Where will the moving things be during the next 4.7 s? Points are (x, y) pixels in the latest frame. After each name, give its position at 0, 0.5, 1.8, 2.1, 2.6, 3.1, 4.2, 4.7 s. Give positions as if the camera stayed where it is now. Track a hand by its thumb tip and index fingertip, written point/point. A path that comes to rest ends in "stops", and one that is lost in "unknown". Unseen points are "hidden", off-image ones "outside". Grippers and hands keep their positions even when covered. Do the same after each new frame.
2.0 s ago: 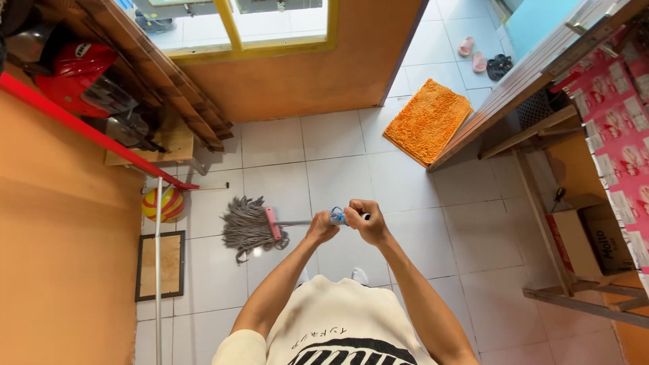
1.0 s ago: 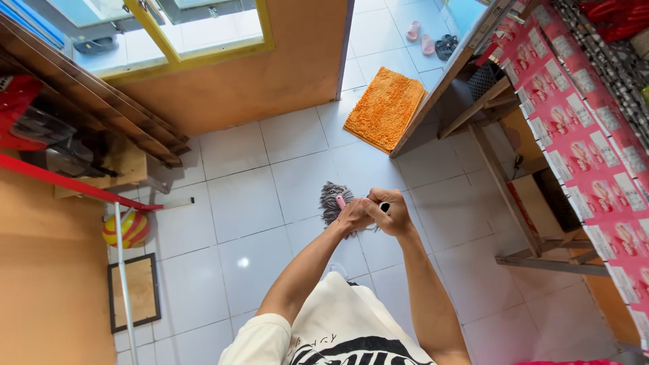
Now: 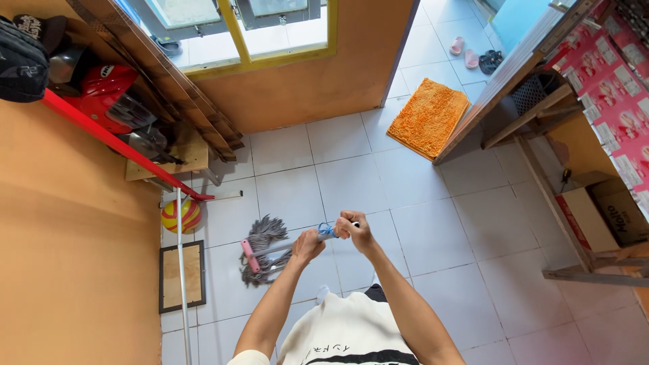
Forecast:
string mop with pink head and gray handle: (253, 255) (253, 259) (425, 198) (378, 230) (254, 279) (223, 292) (433, 255) (406, 264)
left hand: (318, 239)/(318, 240) (321, 244)/(321, 244) (450, 216)/(446, 215) (431, 232)/(426, 233) (322, 260)/(321, 261) (303, 273)/(303, 274) (460, 258)/(456, 254) (446, 270)/(438, 269)
right hand: (339, 218)/(349, 228) (341, 225)/(356, 236) (466, 195)/(474, 206) (472, 213)/(486, 228) (339, 244)/(352, 254) (315, 261)/(328, 272) (466, 260)/(478, 269) (463, 271)/(472, 284)

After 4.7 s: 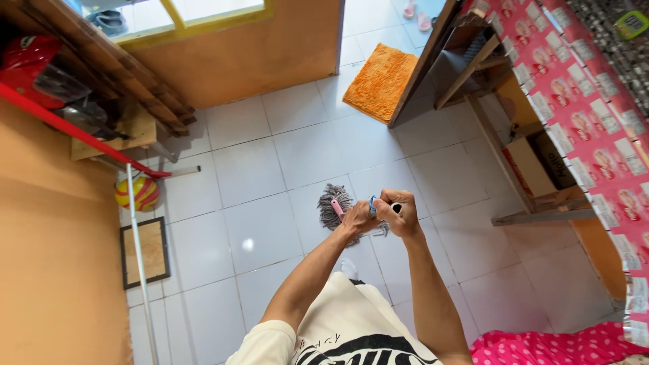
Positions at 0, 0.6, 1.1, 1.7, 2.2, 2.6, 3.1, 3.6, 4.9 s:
string mop with pink head and gray handle: (338, 208) (217, 261) (172, 279) (290, 261) (367, 235) (366, 229) (276, 265) (189, 302) (346, 293)
left hand: (380, 215)/(375, 216) (287, 247)/(285, 248) (254, 261)/(253, 261) (338, 247)/(338, 246) (402, 240)/(397, 235) (403, 239)/(400, 238) (334, 260)/(331, 256) (271, 276)/(265, 274) (391, 280)/(387, 278)
right hand: (377, 202)/(386, 214) (291, 232)/(304, 242) (250, 248)/(265, 256) (340, 237)/(357, 249) (389, 233)/(398, 244) (400, 231)/(415, 245) (335, 254)/(350, 266) (266, 269)/(280, 279) (390, 290)/(405, 309)

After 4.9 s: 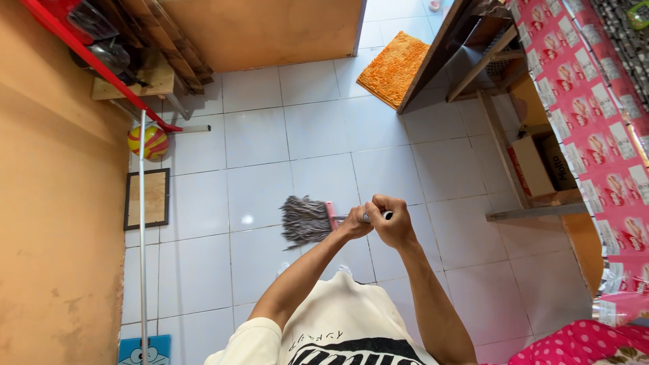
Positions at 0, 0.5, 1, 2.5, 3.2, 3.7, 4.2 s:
string mop with pink head and gray handle: (332, 217) (375, 203) (297, 228) (313, 250) (376, 234) (287, 258) (181, 287)
left hand: (376, 221)/(372, 220) (400, 222)/(393, 223) (356, 225)/(353, 223) (358, 247)/(359, 246) (404, 249)/(399, 249) (342, 256)/(339, 254) (264, 273)/(265, 272)
right hand: (369, 203)/(381, 219) (392, 206)/(402, 217) (364, 206)/(374, 223) (361, 239)/(378, 254) (410, 244)/(423, 257) (349, 252)/(364, 265) (268, 271)/(278, 283)

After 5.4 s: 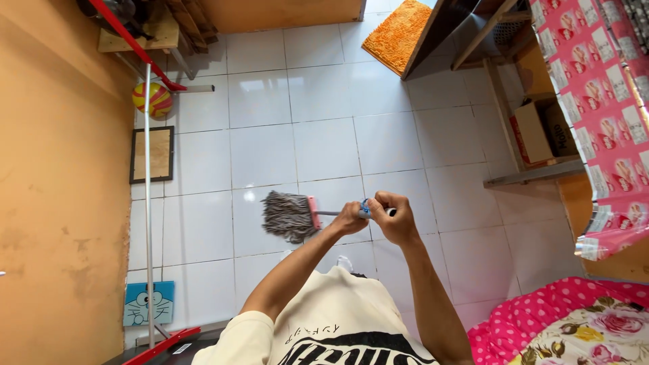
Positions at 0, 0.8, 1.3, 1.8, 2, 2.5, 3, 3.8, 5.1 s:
string mop with pink head and gray handle: (314, 212) (367, 214) (257, 250) (160, 283) (155, 287) (200, 283) (325, 272) (359, 286) (186, 331)
left hand: (363, 215)/(363, 216) (399, 228)/(397, 227) (324, 236)/(321, 236) (256, 261)/(256, 263) (250, 266)/(250, 267) (287, 262)/(288, 263) (377, 268)/(376, 268) (399, 290)/(394, 289) (279, 305)/(281, 305)
right hand: (371, 201)/(384, 216) (405, 219)/(415, 230) (329, 233)/(342, 247) (256, 260)/(269, 270) (248, 268)/(262, 278) (294, 265)/(309, 277) (388, 277)/(408, 295) (412, 310)/(421, 323) (287, 326)/(299, 341)

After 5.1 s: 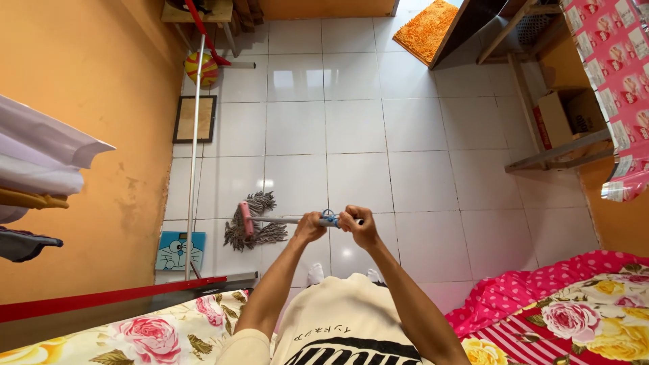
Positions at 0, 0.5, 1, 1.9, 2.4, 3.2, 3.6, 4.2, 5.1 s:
string mop with pink head and gray handle: (249, 219) (372, 216) (429, 208) (266, 210) (278, 209) (432, 202) (396, 195) (280, 201) (348, 188)
left hand: (322, 222)/(323, 223) (410, 222)/(409, 222) (453, 219)/(448, 221) (331, 211)/(328, 213) (339, 214)/(339, 215) (452, 223)/(447, 218) (420, 210)/(421, 210) (338, 203)/(334, 201) (386, 192)/(385, 194)
right hand: (342, 212)/(351, 225) (430, 206)/(443, 221) (471, 195)/(480, 211) (355, 193)/(361, 207) (364, 197)/(372, 211) (461, 194)/(467, 204) (439, 187)/(445, 203) (353, 180)/(364, 193) (402, 165)/(413, 179)

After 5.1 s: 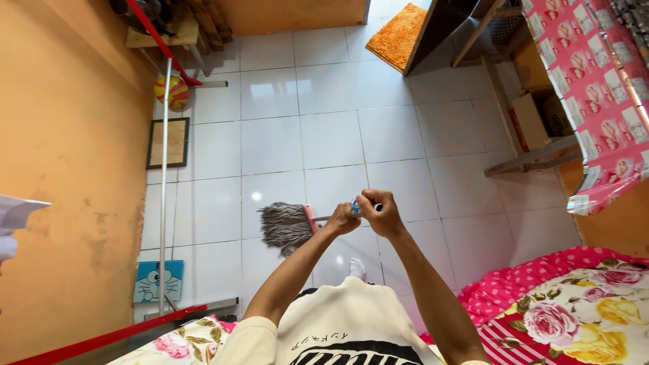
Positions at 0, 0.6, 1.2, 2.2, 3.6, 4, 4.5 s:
string mop with pink head and gray handle: (311, 219) (378, 195) (246, 200) (275, 188) (224, 179) (202, 181) (274, 157)
left hand: (355, 216)/(355, 217) (407, 208)/(404, 207) (308, 198)/(307, 201) (331, 188)/(334, 190) (284, 185)/(285, 182) (271, 184)/(271, 184) (324, 164)/(325, 165)
right hand: (359, 197)/(371, 211) (404, 184)/(413, 196) (320, 174)/(327, 187) (342, 157)/(353, 173) (289, 157)/(297, 168) (271, 158)/(279, 169) (326, 130)/(336, 143)

